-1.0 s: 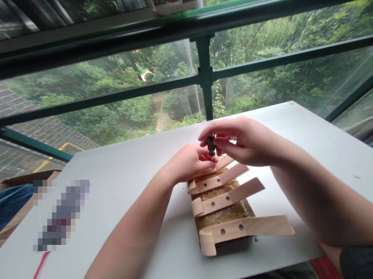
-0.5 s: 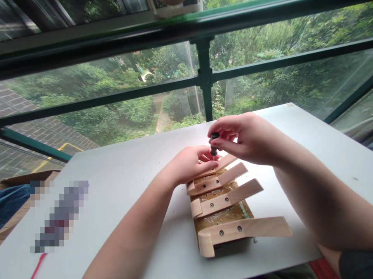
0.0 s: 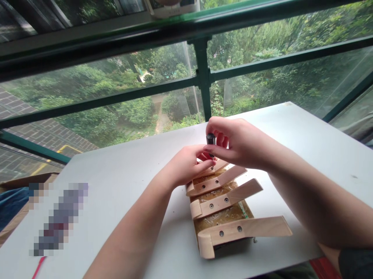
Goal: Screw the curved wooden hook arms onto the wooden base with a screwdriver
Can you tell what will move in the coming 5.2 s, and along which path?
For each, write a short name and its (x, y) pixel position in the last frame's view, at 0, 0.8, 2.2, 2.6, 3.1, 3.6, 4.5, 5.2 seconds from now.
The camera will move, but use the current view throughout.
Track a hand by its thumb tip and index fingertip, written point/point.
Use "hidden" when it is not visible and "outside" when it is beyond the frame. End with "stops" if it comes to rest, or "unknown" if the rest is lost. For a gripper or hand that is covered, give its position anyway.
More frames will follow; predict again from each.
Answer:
left hand: (214, 162)/(215, 161) (217, 164)/(217, 163) (215, 165)/(218, 165) (216, 165)/(218, 165) (216, 166)/(219, 167) (215, 163)/(217, 165) (215, 162)/(218, 163) (216, 165)/(217, 169)
right hand: (210, 150)/(211, 142) (209, 146)/(211, 143) (209, 145)/(217, 141) (224, 144)/(205, 145) (214, 145)/(216, 143) (214, 153)/(208, 147) (213, 147)/(204, 140) (211, 152)/(206, 145)

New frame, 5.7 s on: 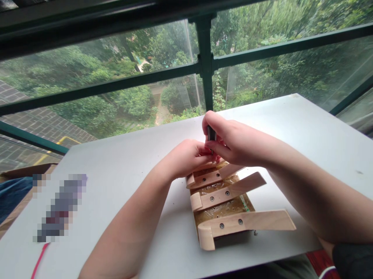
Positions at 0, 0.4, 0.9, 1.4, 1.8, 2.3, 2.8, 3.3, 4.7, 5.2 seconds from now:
left hand: (218, 158)/(217, 164) (216, 159)/(218, 164) (215, 158)/(216, 164) (216, 159)/(217, 164) (217, 158)/(219, 161) (216, 157)/(221, 160) (215, 157)/(214, 156) (215, 157)/(217, 157) (214, 158)/(214, 161) (214, 158)/(219, 159)
right hand: (212, 144)/(209, 138) (212, 144)/(210, 138) (211, 144)/(209, 138) (210, 145)/(209, 138) (215, 137)/(204, 134) (216, 140)/(212, 137) (215, 140)/(210, 136) (220, 139)/(209, 137) (209, 144)/(198, 138) (219, 137)/(204, 132)

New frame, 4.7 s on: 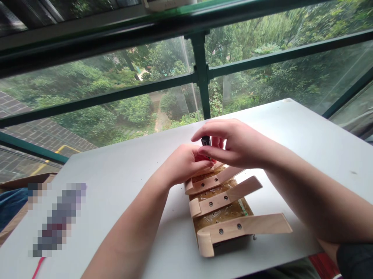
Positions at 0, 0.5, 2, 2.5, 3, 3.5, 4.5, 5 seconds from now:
left hand: (212, 163)/(212, 166) (212, 164)/(217, 164) (215, 161)/(214, 157) (213, 162)/(212, 161) (212, 161)/(214, 161) (213, 161)/(216, 161) stops
right hand: (205, 151)/(196, 145) (215, 143)/(201, 139) (208, 149)/(216, 142) (215, 144)/(201, 143) (211, 144)/(211, 140) (216, 140)/(204, 140) (217, 142)/(202, 135) (217, 138)/(208, 134)

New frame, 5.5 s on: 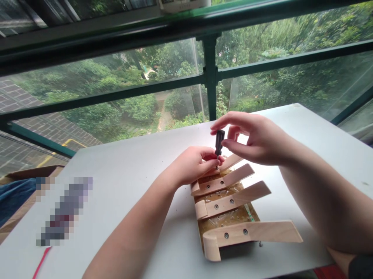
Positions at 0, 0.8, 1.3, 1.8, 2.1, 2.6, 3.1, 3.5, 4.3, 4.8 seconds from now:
small black screwdriver: (219, 142) (222, 143) (220, 144) (223, 148) (223, 147) (223, 148) (220, 145) (220, 142) stops
right hand: (226, 144)/(214, 134) (225, 141)/(221, 138) (220, 145)/(224, 139) (231, 150)/(220, 145) (220, 147)/(230, 142) (232, 146)/(218, 144) (216, 140)/(218, 138) (216, 137)/(218, 137) (226, 139)/(215, 134) (216, 143)/(220, 136)

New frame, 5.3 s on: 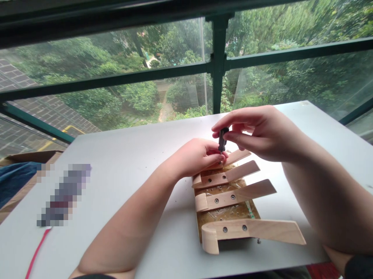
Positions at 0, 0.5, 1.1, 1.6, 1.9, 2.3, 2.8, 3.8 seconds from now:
right hand: (227, 137)/(215, 134) (219, 136)/(231, 133) (230, 135)/(216, 131) (222, 137)/(235, 134) (235, 137)/(219, 133) (227, 134)/(228, 134) (236, 141)/(214, 133) (225, 142)/(229, 139)

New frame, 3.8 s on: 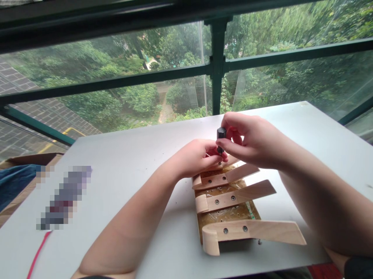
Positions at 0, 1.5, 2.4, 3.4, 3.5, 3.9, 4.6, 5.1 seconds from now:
left hand: (224, 158)/(227, 161) (225, 160)/(228, 160) (225, 157)/(220, 158) (231, 149)/(220, 138) (229, 149)/(222, 140) (233, 151)/(222, 138) (231, 151)/(219, 137) (231, 155)/(223, 140)
right hand: (224, 144)/(228, 141) (229, 138)/(221, 135) (228, 137)/(228, 137) (243, 139)/(228, 140) stops

